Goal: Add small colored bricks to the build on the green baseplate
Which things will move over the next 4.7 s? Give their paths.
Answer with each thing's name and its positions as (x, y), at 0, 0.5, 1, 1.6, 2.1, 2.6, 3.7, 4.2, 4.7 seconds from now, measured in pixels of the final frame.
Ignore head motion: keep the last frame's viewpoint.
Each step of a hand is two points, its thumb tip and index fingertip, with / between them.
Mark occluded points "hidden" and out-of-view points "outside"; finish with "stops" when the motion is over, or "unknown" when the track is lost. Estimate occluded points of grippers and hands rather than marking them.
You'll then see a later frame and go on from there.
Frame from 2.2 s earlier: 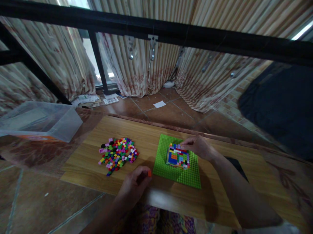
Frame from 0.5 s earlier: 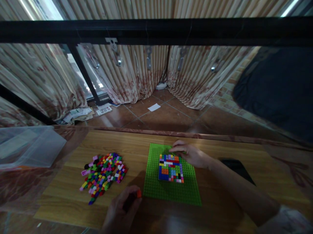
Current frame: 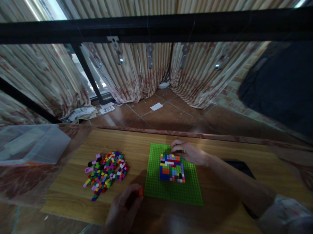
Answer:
small orange brick: (141, 192) (142, 192) (142, 194) (142, 193) (143, 193) (142, 194) (158, 208) (181, 160) (176, 159)
small yellow brick: hidden (183, 161) (178, 161) (178, 160) (174, 158) hidden hidden hidden hidden
left hand: (140, 196)/(141, 191) (140, 196)/(142, 192) (141, 198)/(143, 196) (141, 199)/(143, 196) (141, 199)/(143, 196) (141, 199)/(143, 194) (162, 222)/(165, 204) (158, 175)/(161, 163) (167, 154)/(170, 146)
right hand: (174, 154)/(172, 157) (183, 166)/(183, 163) (179, 165)/(177, 164) (179, 164)/(180, 163) (173, 159)/(174, 159) (171, 159)/(173, 156) (162, 218)/(156, 205) (181, 158)/(178, 157) (177, 158)/(174, 157)

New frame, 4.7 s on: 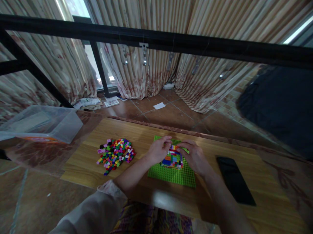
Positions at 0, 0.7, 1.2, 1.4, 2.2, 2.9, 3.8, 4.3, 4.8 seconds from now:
small lime green brick: hidden hidden hidden hidden hidden hidden (147, 185) (154, 185) (189, 156)
small green brick: hidden hidden hidden hidden hidden hidden hidden (144, 180) (138, 170)
left hand: (170, 144)/(173, 138) (175, 146)/(176, 141) (154, 152)/(156, 148) (128, 181)/(131, 175) (110, 172)/(113, 164) (134, 177)/(140, 172) (147, 184)/(147, 178) (144, 182)/(145, 176) (136, 173)/(139, 170)
right hand: (178, 148)/(175, 148) (177, 148)/(174, 148) (191, 155)/(187, 152) (155, 175)/(152, 171) (121, 167)/(119, 162) (137, 176)/(133, 173) (146, 189)/(142, 180) (152, 190)/(153, 181) (188, 158)/(189, 153)

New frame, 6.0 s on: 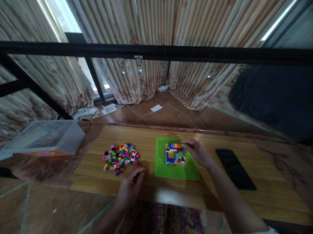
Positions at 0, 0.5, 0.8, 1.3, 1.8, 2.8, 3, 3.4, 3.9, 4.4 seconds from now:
small green brick: hidden hidden (143, 169) (162, 177) (186, 162) hidden hidden hidden hidden hidden
small yellow brick: hidden hidden hidden hidden (161, 176) (152, 173) (152, 173) (152, 173) (157, 176) (183, 153)
left hand: (143, 174)/(145, 171) (143, 174)/(145, 171) (143, 169)/(144, 168) (162, 177)/(162, 172) (161, 173)/(162, 172) (153, 172)/(153, 170) (153, 172)/(153, 171) (154, 171)/(153, 170) (158, 175)/(158, 169) (162, 172)/(162, 165)
right hand: (183, 145)/(180, 144) (179, 145)/(176, 146) (183, 145)/(181, 142) (164, 180)/(159, 175) (188, 164)/(184, 161) (181, 145)/(178, 146) (180, 145)/(178, 146) (179, 146)/(176, 147) (164, 177)/(159, 172) (184, 156)/(183, 157)

